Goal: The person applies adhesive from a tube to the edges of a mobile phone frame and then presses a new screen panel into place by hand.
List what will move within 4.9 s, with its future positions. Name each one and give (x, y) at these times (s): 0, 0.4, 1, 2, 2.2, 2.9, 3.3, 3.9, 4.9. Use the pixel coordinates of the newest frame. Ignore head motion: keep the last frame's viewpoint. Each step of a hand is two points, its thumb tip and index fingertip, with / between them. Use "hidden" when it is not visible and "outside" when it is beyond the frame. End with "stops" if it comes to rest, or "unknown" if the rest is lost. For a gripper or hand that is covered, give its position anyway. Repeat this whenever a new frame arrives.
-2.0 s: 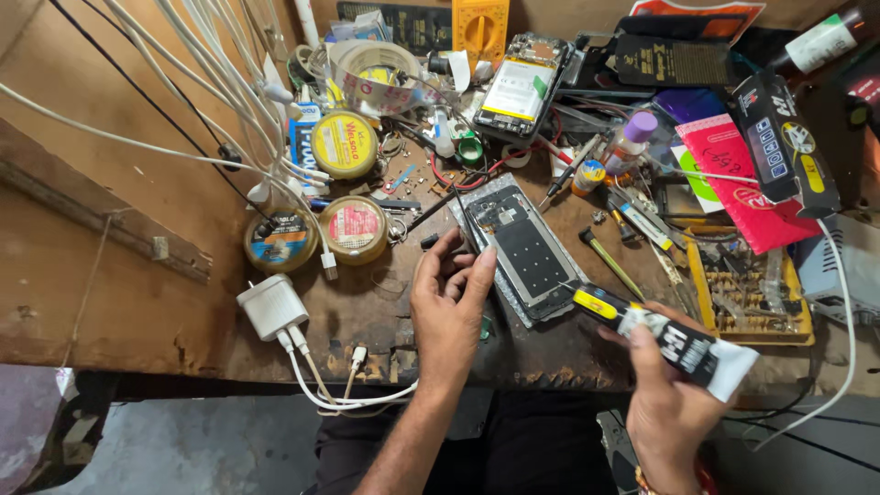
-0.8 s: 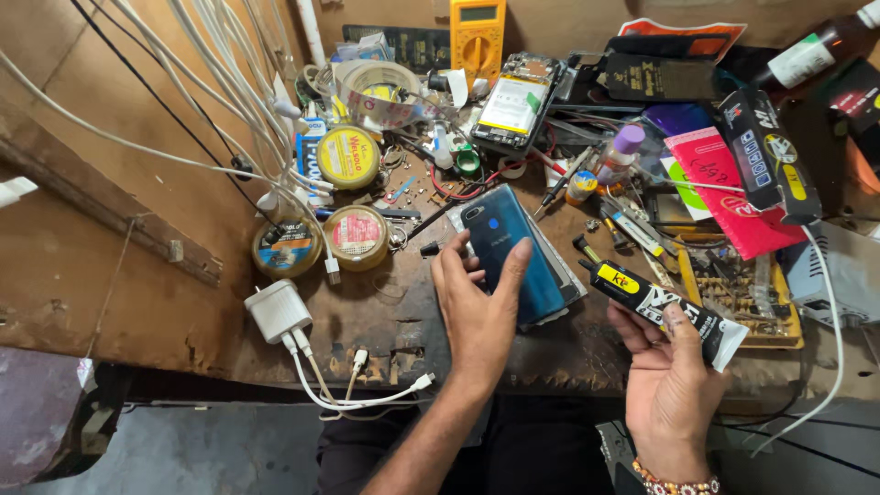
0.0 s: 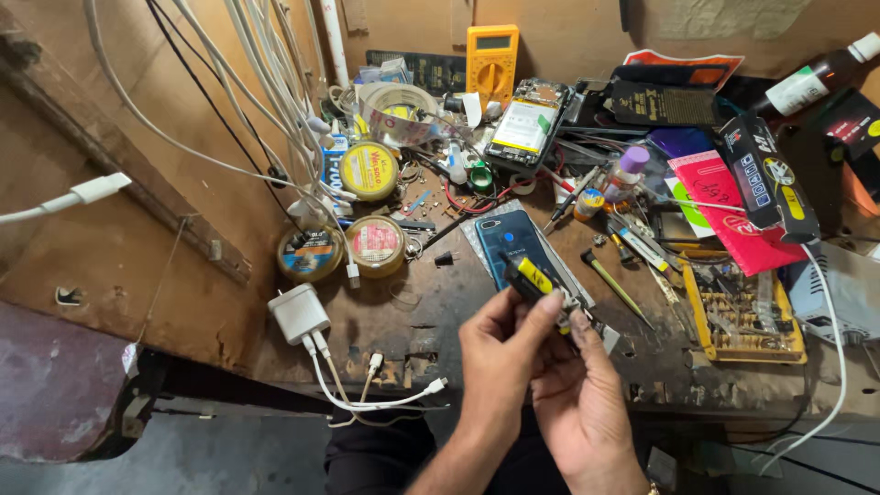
black and yellow adhesive tube: (550, 298) (429, 270) (430, 300) (417, 250) (416, 244) (431, 236) (431, 237) (430, 243) (432, 250)
blue phone body: (517, 247) (517, 247) (508, 263) (535, 249) (536, 247) stops
left hand: (554, 303)/(553, 296) (415, 257)/(419, 254) (414, 270)/(437, 276) (426, 259)/(411, 241) (423, 244)/(414, 233) (436, 238)/(424, 220) (434, 241)/(424, 225) (434, 247)/(422, 230) (436, 255)/(422, 236)
right hand: (580, 324)/(561, 313) (516, 323)/(570, 279) (512, 302)/(560, 268) (564, 273)/(581, 260) (567, 271)/(582, 260) stops

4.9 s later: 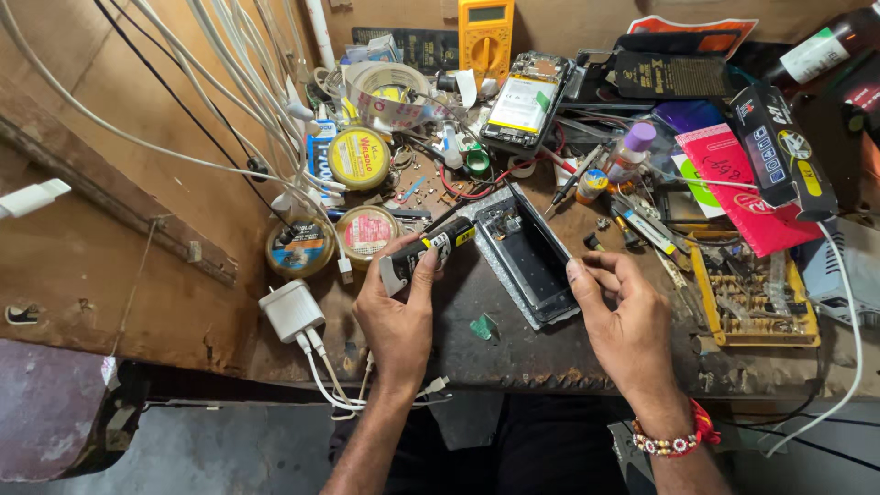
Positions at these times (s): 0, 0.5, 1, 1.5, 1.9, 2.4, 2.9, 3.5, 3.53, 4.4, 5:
black and yellow adhesive tube: (428, 249) (429, 251) (433, 255) (438, 259) (440, 263) (445, 267) (451, 273) (449, 272) (450, 272) (455, 282) (460, 291)
left hand: (432, 254)/(417, 234) (434, 257)/(419, 237) (438, 261)/(423, 242) (443, 268)/(427, 247) (446, 271)/(429, 250) (453, 277)/(437, 258) (457, 283)/(443, 263) (457, 281)/(440, 261) (457, 281)/(440, 261) (462, 290)/(445, 268) (467, 302)/(449, 279)

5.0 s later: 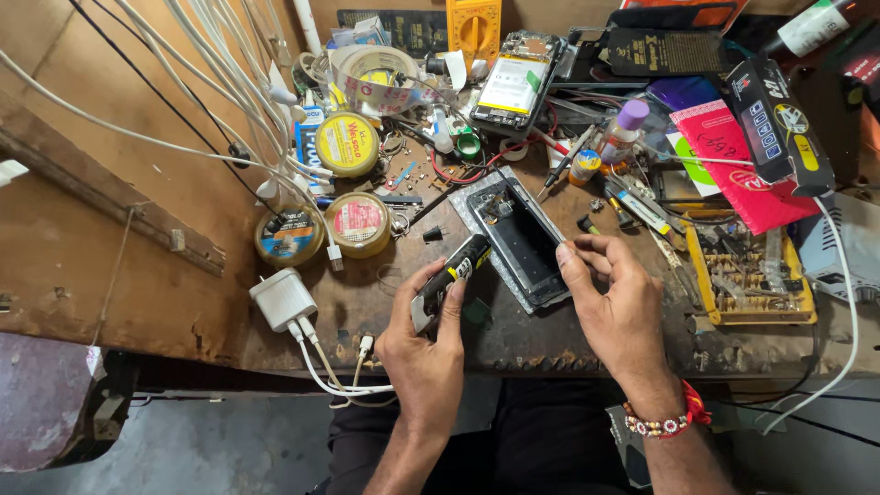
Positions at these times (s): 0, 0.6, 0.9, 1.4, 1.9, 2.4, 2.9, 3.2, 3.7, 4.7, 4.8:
black and yellow adhesive tube: (451, 276) (455, 286) (458, 289) (461, 295) (466, 303) (469, 309) (474, 317) (476, 323) (477, 324) (491, 338) (492, 339)
left hand: (458, 287)/(439, 264) (462, 294)/(443, 271) (466, 301)/(446, 276) (470, 308)/(450, 281) (473, 317)/(456, 291) (477, 323)/(460, 297) (483, 330)/(463, 302) (485, 337)/(464, 307) (483, 339)/(462, 310) (499, 355)/(480, 324) (499, 356)/(480, 325)

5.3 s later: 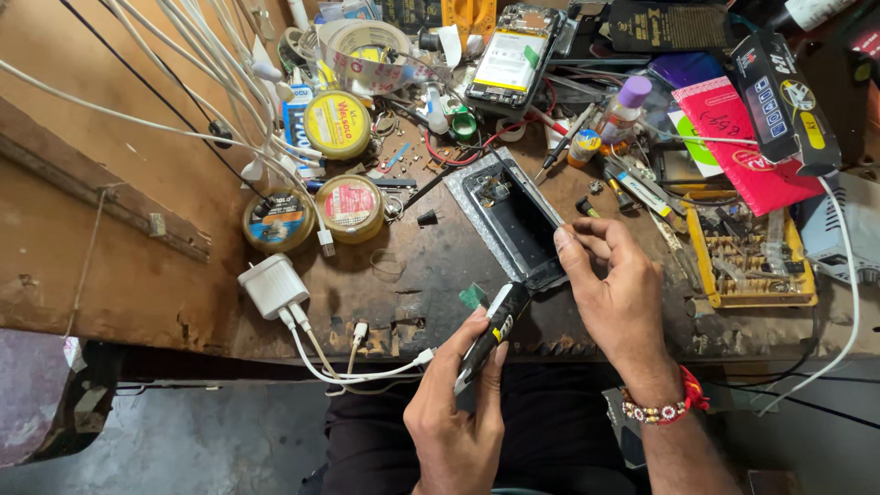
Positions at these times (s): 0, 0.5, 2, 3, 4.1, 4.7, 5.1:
black and yellow adhesive tube: (492, 333) (497, 338) (394, 265) (390, 262) (378, 224) (368, 257) (387, 252)
blue phone body: (528, 220) (529, 220) (502, 224) (497, 224) (476, 219) stops
small black tube cap: (426, 217) (426, 217) (426, 217) (426, 217) (426, 217) (401, 208) (429, 200)
left hand: (498, 348)/(478, 316) (501, 352)/(482, 323) (395, 272)/(378, 258) (388, 272)/(369, 256) (395, 237)/(390, 205) (400, 247)/(375, 252) (411, 248)/(386, 240)
right hand: (561, 235)/(576, 224) (562, 236)/(577, 223) (510, 264)/(549, 223) (508, 268)/(540, 227) (607, 200)/(602, 194) (421, 221)/(404, 193) (440, 184)/(439, 164)

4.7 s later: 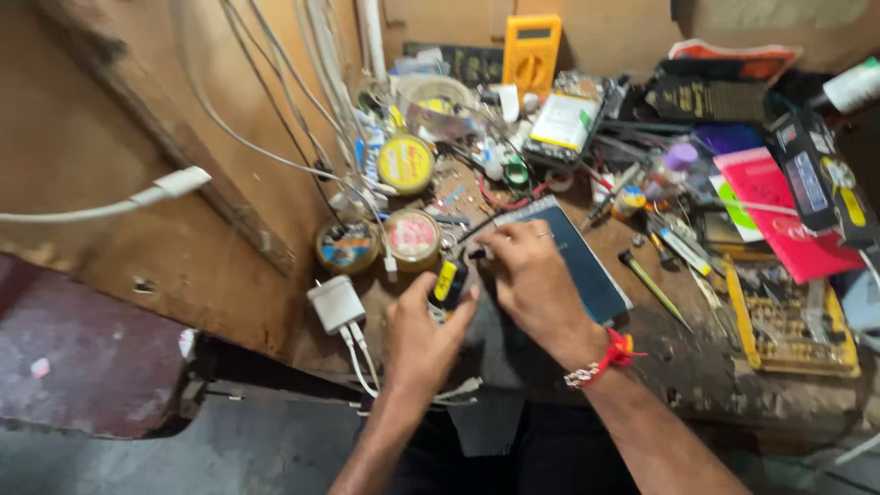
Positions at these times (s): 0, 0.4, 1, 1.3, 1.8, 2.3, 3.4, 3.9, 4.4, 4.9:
black and yellow adhesive tube: (444, 294) (459, 291) (499, 277) (503, 281) (503, 283) (503, 282) (503, 284) (503, 283) (513, 284) (515, 288)
small black tube cap: (477, 253) (503, 249) (547, 241) (550, 246) (549, 248) (550, 246) (552, 248) (536, 259) (548, 266) (551, 274)
left hand: (476, 288)/(449, 290) (482, 290)/(457, 280) (510, 289)/(491, 270) (512, 294)/(494, 273) (511, 295)/(493, 277) (511, 295)/(493, 277) (511, 296)/(494, 277) (511, 296)/(495, 275) (519, 300)/(508, 272) (522, 297)/(510, 273)
right hand: (492, 266)/(481, 241) (512, 236)/(513, 218) (568, 233)/(557, 227) (569, 237)/(560, 231) (566, 240)/(557, 237) (571, 241)/(561, 234) (568, 244)/(558, 235) (544, 258)/(536, 246) (550, 260)/(550, 274) (549, 259)/(561, 282)

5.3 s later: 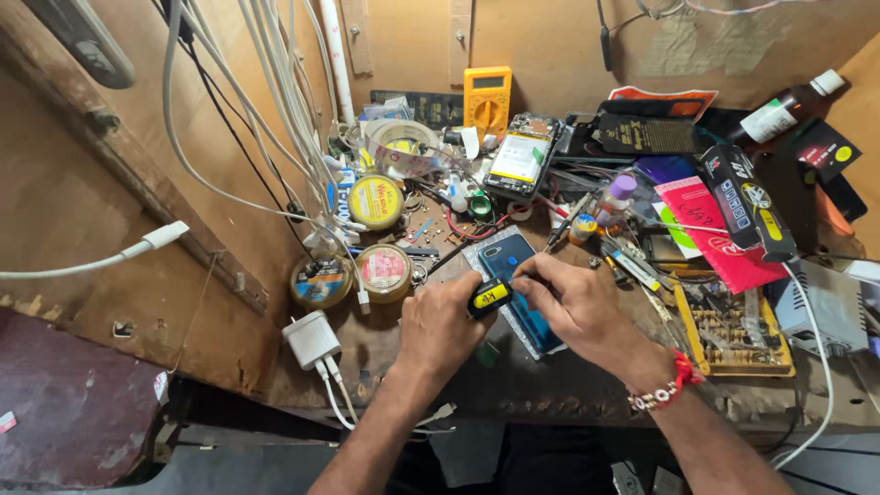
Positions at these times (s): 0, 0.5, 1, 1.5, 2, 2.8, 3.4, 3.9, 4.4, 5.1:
black and yellow adhesive tube: (483, 300) (500, 299) (611, 189) (771, 169) (836, 155) (627, 165) (537, 132) (541, 164) (561, 191) (661, 173)
small black tube cap: (517, 283) (579, 218) (642, 151) hidden hidden (638, 105) (530, 73) (536, 114) (571, 132) (749, 169)
black cardboard adhesive box: (747, 201) (747, 201) (747, 201) (739, 178) (792, 133) (499, 181) (482, 182) (486, 178) (512, 176) (562, 197)
left hand: (494, 311)/(480, 288) (503, 310)/(482, 301) (623, 227)/(602, 189) (677, 179)/(679, 154) (663, 143)/(665, 122) (459, 149)/(468, 154) (495, 162)/(480, 152) (469, 168)/(473, 155) (524, 212)/(508, 155) (574, 220)/(578, 174)
right hand: (520, 284)/(522, 283) (533, 287)/(549, 311) (606, 187)/(582, 202) (715, 201)/(782, 205) (786, 185)/(825, 185) (575, 175)/(590, 169) (495, 154)/(504, 145) (494, 175)/(511, 183) (546, 172)/(540, 191) (673, 160)/(715, 153)

